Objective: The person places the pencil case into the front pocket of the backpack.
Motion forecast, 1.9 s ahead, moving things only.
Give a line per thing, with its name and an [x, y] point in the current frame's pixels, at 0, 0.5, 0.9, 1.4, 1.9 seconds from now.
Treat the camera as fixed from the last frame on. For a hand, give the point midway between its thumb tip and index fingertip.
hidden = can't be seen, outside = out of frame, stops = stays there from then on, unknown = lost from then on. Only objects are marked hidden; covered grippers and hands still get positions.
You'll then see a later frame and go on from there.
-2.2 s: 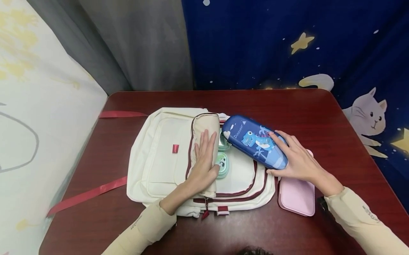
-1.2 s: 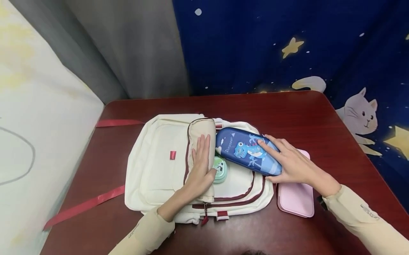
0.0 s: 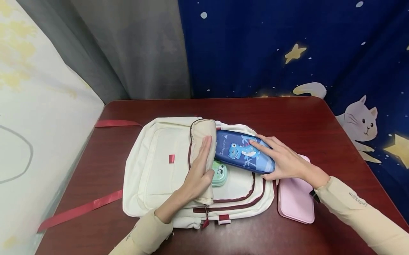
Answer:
left hand: [207, 153] [211, 155] [214, 157] [210, 156] [178, 149]
right hand: [253, 159] [248, 160] [243, 159] stops

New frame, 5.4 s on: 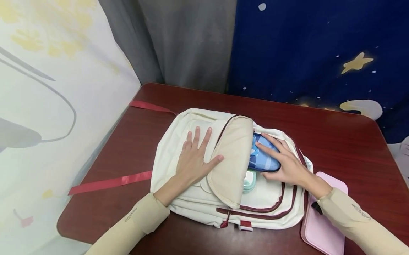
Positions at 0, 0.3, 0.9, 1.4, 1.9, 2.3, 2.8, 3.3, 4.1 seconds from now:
blue dinosaur pencil case: [263, 153] [270, 155] [273, 154] [273, 154] [271, 148] [270, 144] [269, 145] [269, 145] [267, 141]
white backpack with maroon trim: [229, 170] [235, 170] [235, 169] [234, 169] [236, 166] stops
right hand: [256, 159] [263, 161] [270, 163] [270, 162] [264, 155] [263, 150] [265, 148] [267, 148] [261, 143]

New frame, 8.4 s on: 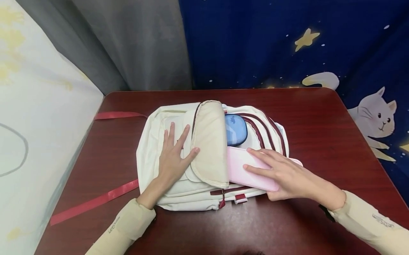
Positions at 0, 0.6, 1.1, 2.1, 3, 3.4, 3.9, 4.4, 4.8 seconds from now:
pink pencil case: [261, 169] [256, 167] [249, 167] [251, 165] [246, 164] [246, 164] [246, 164] [244, 164] [242, 165]
right hand: [254, 180] [246, 178] [234, 178] [258, 173] [246, 173] [244, 173] [255, 171] [249, 171] [246, 171]

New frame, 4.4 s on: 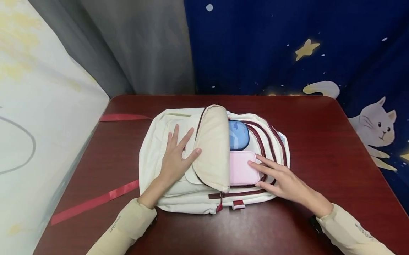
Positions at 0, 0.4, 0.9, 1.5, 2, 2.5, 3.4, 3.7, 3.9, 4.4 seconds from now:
right hand: [249, 175] [246, 175] [243, 174] [240, 174] [237, 174] [253, 148] [249, 135] [247, 135] [247, 135] [245, 138]

